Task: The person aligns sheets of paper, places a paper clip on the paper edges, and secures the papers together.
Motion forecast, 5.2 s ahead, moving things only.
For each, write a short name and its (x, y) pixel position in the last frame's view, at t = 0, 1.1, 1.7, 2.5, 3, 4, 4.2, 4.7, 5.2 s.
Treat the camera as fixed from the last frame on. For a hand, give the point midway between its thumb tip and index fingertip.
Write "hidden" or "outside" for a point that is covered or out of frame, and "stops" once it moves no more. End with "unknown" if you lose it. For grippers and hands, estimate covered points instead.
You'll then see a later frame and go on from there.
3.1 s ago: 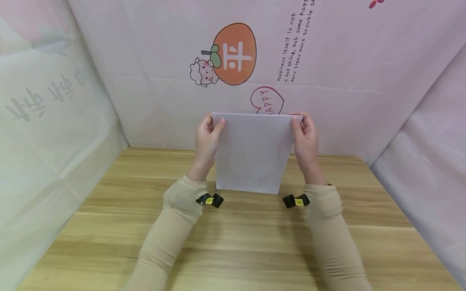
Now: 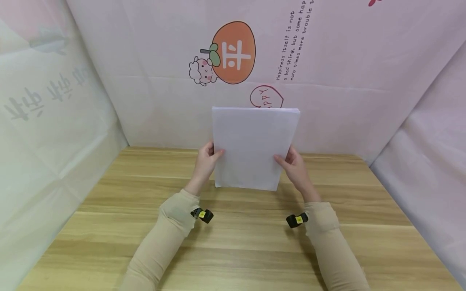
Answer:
left hand: (228, 145) (227, 159) (226, 159) (226, 158) (227, 152) (225, 149) (225, 150) (225, 142) (226, 135)
right hand: (281, 148) (277, 166) (276, 166) (275, 165) (276, 156) (277, 152) (277, 153) (280, 144) (282, 137)

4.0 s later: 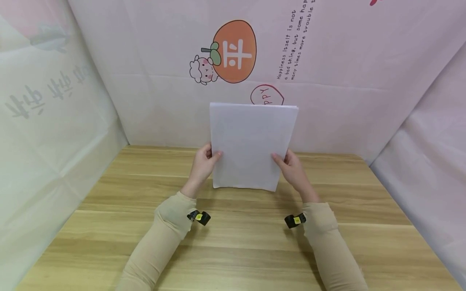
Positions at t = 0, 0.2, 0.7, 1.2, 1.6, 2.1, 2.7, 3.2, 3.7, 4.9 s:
left hand: (226, 148) (225, 149) (225, 141) (226, 135) (226, 134) (227, 133) (228, 130) (227, 124) (226, 122) (226, 115)
right hand: (277, 152) (277, 152) (280, 144) (282, 136) (283, 136) (285, 134) (288, 128) (292, 120) (293, 116) (295, 115)

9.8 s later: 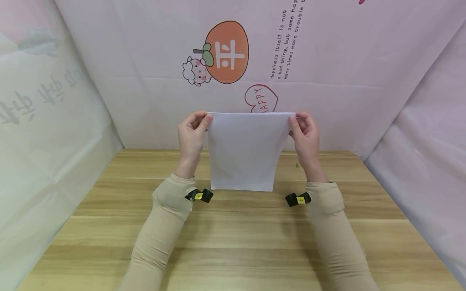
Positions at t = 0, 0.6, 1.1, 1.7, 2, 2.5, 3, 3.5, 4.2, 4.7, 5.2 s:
right hand: (295, 117) (296, 123) (297, 131) (294, 141) (292, 146) (291, 153) (293, 156) (296, 159) (300, 163) stops

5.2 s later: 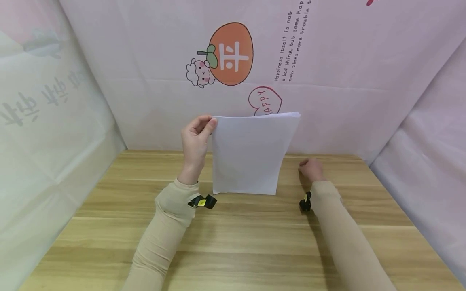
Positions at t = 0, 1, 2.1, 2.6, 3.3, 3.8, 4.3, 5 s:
right hand: (305, 167) (304, 168) (305, 168) (307, 168) (310, 168) (311, 166) (311, 164) (312, 160)

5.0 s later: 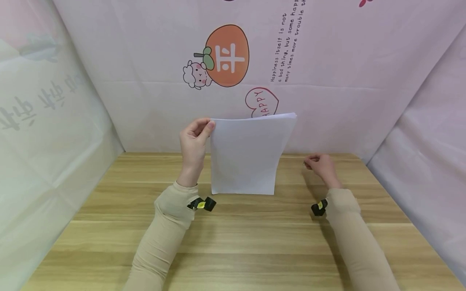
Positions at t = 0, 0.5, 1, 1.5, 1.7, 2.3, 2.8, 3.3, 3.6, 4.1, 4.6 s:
small green paper clip: hidden hidden hidden (301, 151) (301, 150) (299, 143) (294, 136) (286, 131) (280, 127) (272, 122) (263, 119)
right hand: (310, 160) (309, 156) (308, 152) (307, 147) (307, 145) (305, 137) (301, 132) (292, 126) (286, 123) (279, 116) (270, 112)

